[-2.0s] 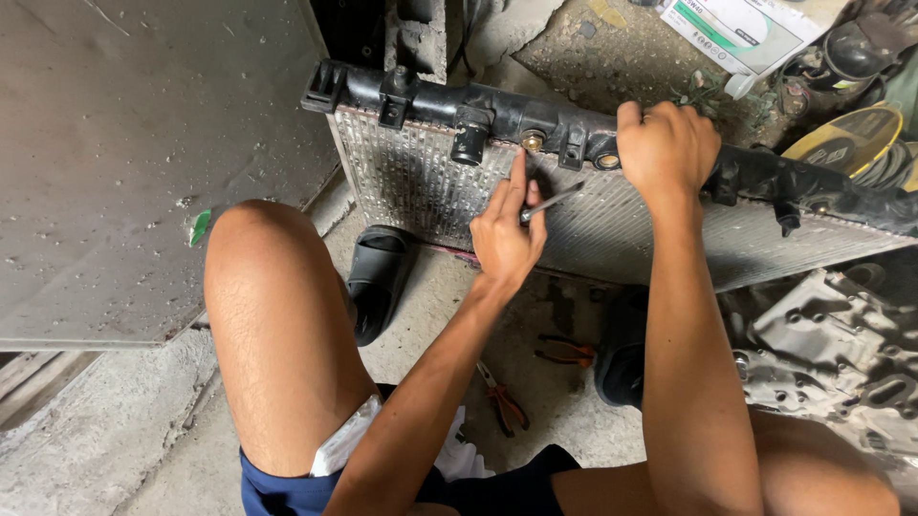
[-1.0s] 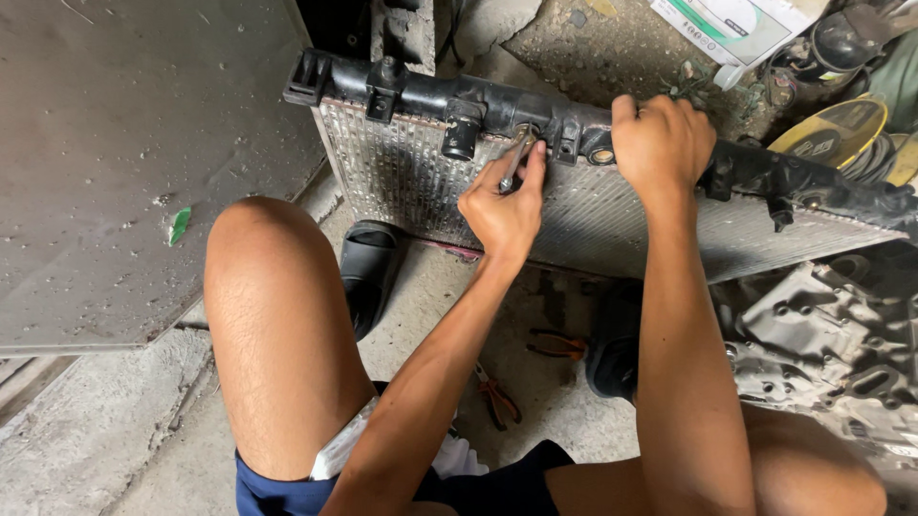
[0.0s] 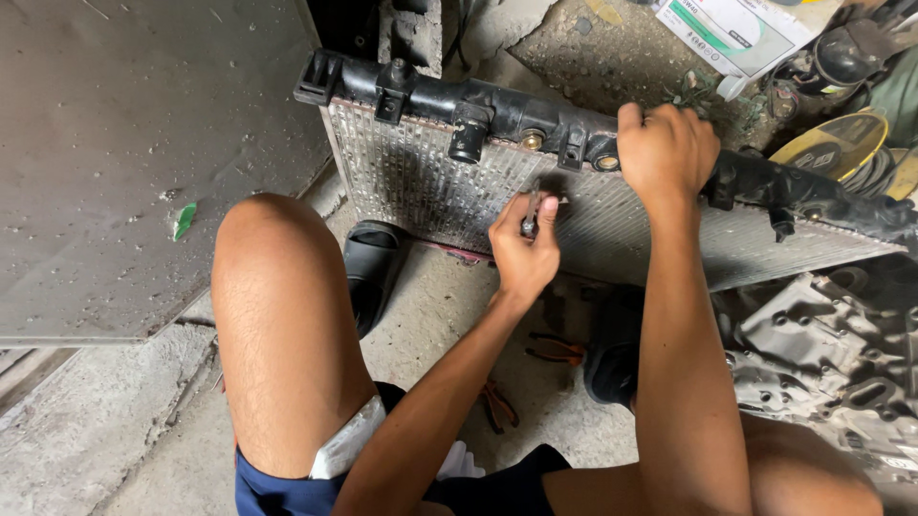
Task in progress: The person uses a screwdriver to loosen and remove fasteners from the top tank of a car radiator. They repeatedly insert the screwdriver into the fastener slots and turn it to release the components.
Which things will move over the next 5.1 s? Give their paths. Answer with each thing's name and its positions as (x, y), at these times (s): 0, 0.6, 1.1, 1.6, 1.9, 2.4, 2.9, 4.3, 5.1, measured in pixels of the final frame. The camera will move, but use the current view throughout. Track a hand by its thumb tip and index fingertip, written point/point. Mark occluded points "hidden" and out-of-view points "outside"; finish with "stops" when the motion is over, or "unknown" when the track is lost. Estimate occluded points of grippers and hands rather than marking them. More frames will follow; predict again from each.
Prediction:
red and black screwdriver: (529, 225) (555, 304) hidden hidden hidden (558, 73) (553, 76) (623, 139) (636, 136)
car radiator with black tank: (588, 201) (580, 202) (576, 204) (576, 197) (514, 172) (573, 205) (565, 207) (567, 192) (570, 193)
left hand: (552, 198)/(545, 202) (576, 300)/(563, 296) (663, 443)/(639, 412) (874, 398)/(870, 342) outside outside/(593, 69) (570, 7)/(570, 86) (565, 45)/(518, 90) (553, 59)/(528, 70)
right hand: (636, 106)/(652, 131) (630, 102)/(644, 129) (629, 104)/(644, 132) (630, 102)/(641, 129) (630, 96)/(643, 124) (622, 107)/(626, 117) (617, 113)/(623, 121) (691, 79)/(697, 111) (665, 97)/(681, 126)

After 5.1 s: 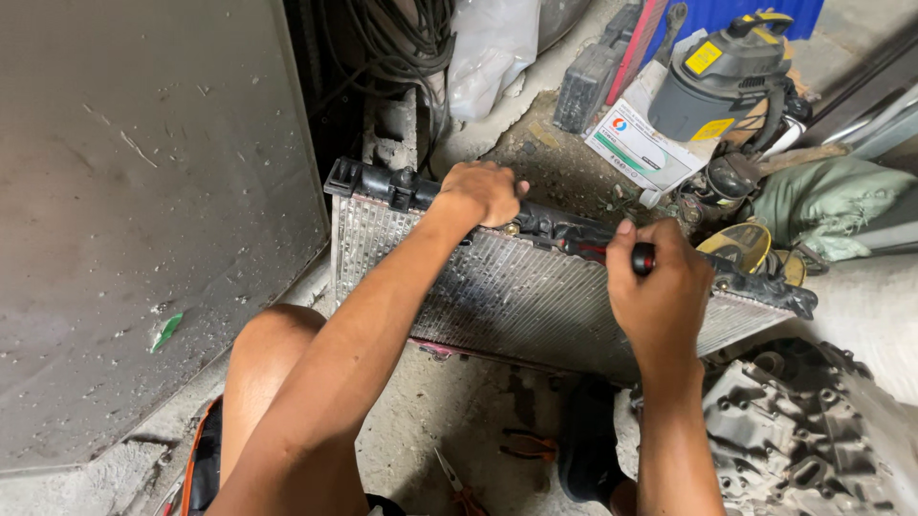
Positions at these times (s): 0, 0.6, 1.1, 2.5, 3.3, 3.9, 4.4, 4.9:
red and black screwdriver: (602, 251) (598, 248) (581, 204) (589, 209) (582, 240) (579, 197) (578, 195) (586, 233)
left hand: (525, 184)/(503, 190) (517, 186)/(495, 190) (492, 197)/(485, 199) (506, 202)/(497, 207) (505, 199)/(494, 201) (505, 201)/(495, 204) stops
right hand: (621, 223)/(635, 245) (683, 227)/(630, 257) (672, 139)/(637, 176) (696, 165)/(644, 181) (675, 224)/(625, 231) (672, 137)/(634, 157) (660, 119)/(620, 140) (696, 209)/(647, 221)

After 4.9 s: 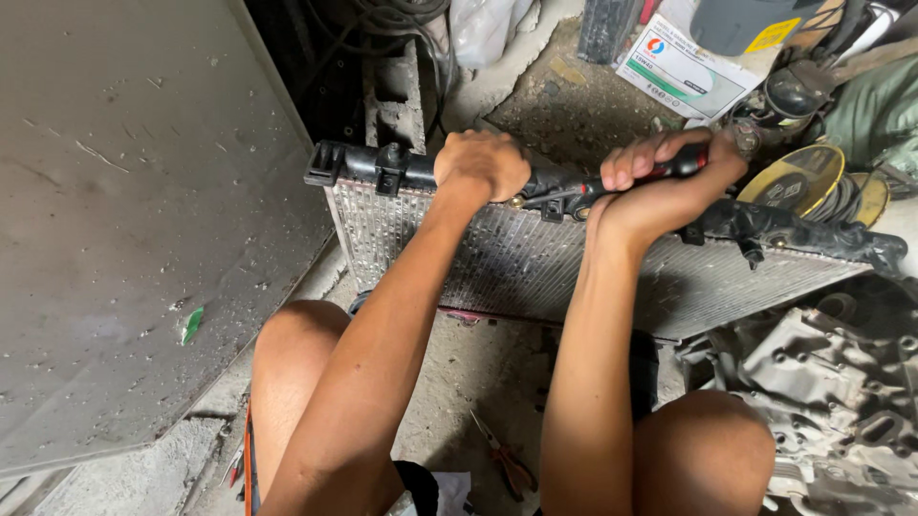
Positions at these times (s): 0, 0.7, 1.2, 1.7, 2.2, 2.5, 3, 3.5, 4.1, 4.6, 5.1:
red and black screwdriver: (602, 185) (591, 160) (600, 153) (599, 145) (594, 179) (602, 187) (616, 174) (605, 168) (601, 145) (598, 138) (597, 135)
right hand: (736, 142)/(675, 163) (714, 93)/(661, 122) (726, 62)/(676, 89) (704, 52)/(670, 81) (715, 110)/(663, 138) (736, 142)/(679, 164) (745, 137)/(691, 155) (738, 116)/(683, 143) (739, 54)/(683, 81) (722, 41)/(673, 75) (714, 48)/(669, 73)

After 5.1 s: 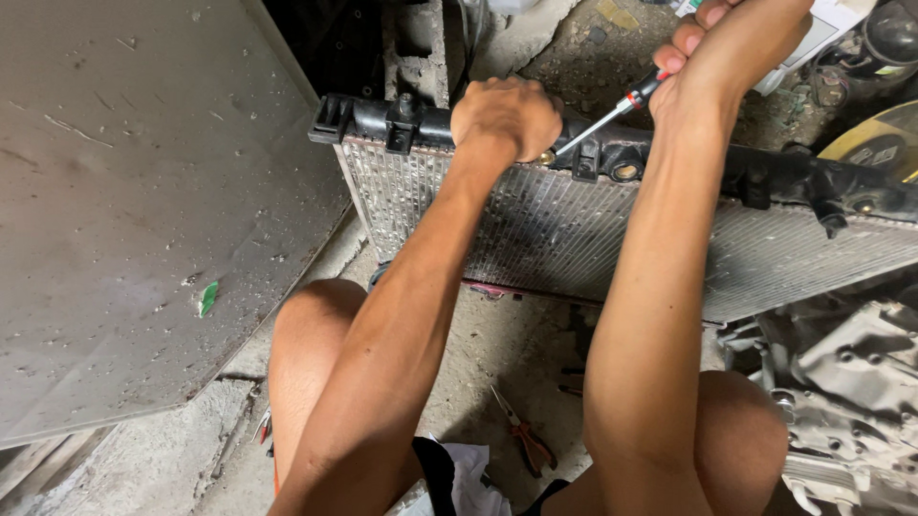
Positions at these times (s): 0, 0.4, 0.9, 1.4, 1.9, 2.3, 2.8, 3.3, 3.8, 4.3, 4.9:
red and black screwdriver: (643, 92) (642, 103) (642, 93) (637, 89) (641, 114) (647, 150) (573, 189) (546, 230) (543, 247) (542, 254) (560, 279)
car radiator with black tank: (600, 226) (600, 227) (600, 228) (597, 230) (599, 227) (595, 223) (572, 223) (561, 219) (602, 217) stops
left hand: (542, 101)/(527, 131) (541, 107)/(528, 119) (550, 102)/(530, 125) (540, 105)/(525, 138) (543, 101)/(523, 124) (540, 104)/(529, 125) (543, 107)/(535, 119) (548, 98)/(535, 113) stops
right hand: outside/(743, 8) outside/(749, 33) outside/(741, 9) outside/(721, 1) outside/(746, 31) (752, 99)/(662, 139) (624, 149)/(585, 183) (579, 252)/(548, 224) (550, 291)/(555, 233) (540, 280)/(552, 246) (554, 303)/(567, 263)

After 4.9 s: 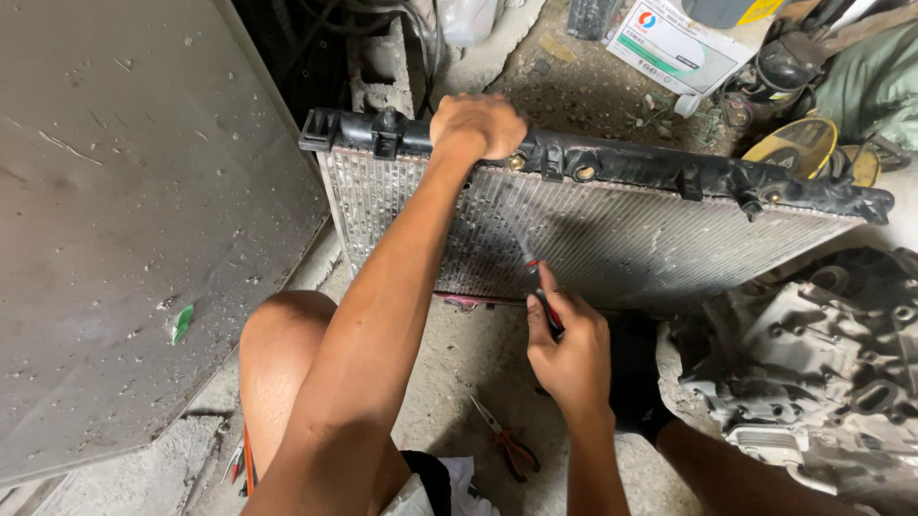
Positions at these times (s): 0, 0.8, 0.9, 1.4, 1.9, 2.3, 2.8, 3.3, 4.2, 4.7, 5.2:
red and black screwdriver: (536, 275) (531, 261) (530, 260) (539, 257) (543, 235) (570, 260) (547, 263) (538, 261) (539, 260) (541, 276) (543, 260)
left hand: (506, 121)/(495, 130) (506, 121)/(493, 137) (506, 122)/(494, 137) (508, 123)/(496, 137) (502, 128)/(495, 133) (534, 123)/(495, 153) (544, 122)/(488, 162) stops
right hand: (533, 298)/(542, 261) (530, 284)/(538, 254) (529, 281)/(536, 253) (536, 274)/(547, 244) (539, 251)/(549, 219) (572, 275)/(573, 253) (554, 271)/(544, 255) (560, 266)/(530, 266) (546, 272)/(546, 256) (548, 286)/(548, 271) (545, 270)/(553, 251)

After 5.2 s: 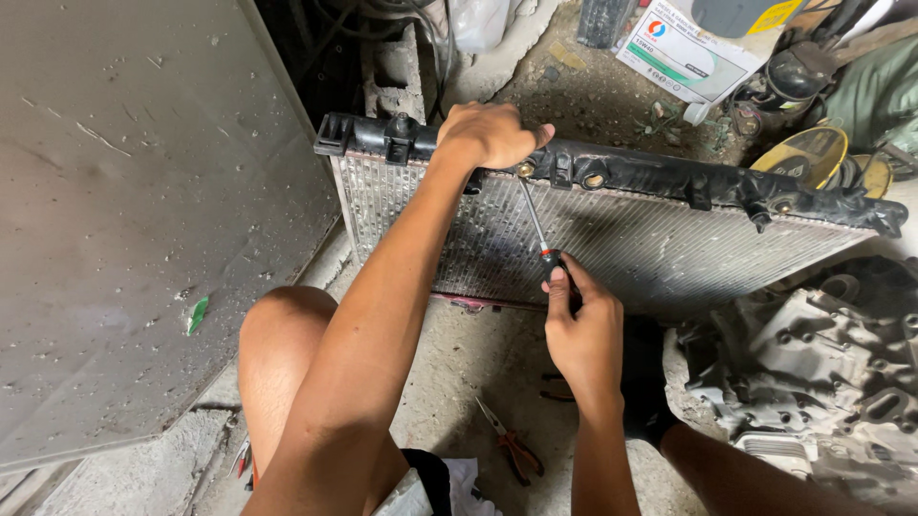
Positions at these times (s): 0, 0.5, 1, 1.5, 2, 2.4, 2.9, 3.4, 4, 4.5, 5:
red and black screwdriver: (551, 261) (547, 247) (542, 185) (544, 154) (549, 148) (582, 203) (572, 202) (562, 190) (598, 139) (579, 118) (566, 113)
car radiator with black tank: (578, 231) (577, 230) (541, 233) (601, 237) (556, 235) (554, 236) (555, 228) (544, 219) (565, 222) stops
left hand: (555, 128)/(502, 162) (556, 128)/(509, 155) (529, 133)/(509, 144) (526, 132)/(507, 133) (516, 130)/(506, 138) (517, 129)/(504, 147) (515, 123)/(502, 135) (512, 123)/(503, 141) (522, 118)/(511, 125) (520, 122)/(507, 132) (522, 118)/(507, 133)
right hand: (553, 270)/(561, 252) (546, 269)/(552, 248) (553, 146)/(544, 145) (578, 107)/(538, 154) (620, 80)/(574, 132) (632, 180)/(588, 196) (664, 225)/(611, 223) (620, 194)/(578, 201) (673, 91)/(617, 125) (671, 51)/(620, 89) (658, 16)/(612, 68)

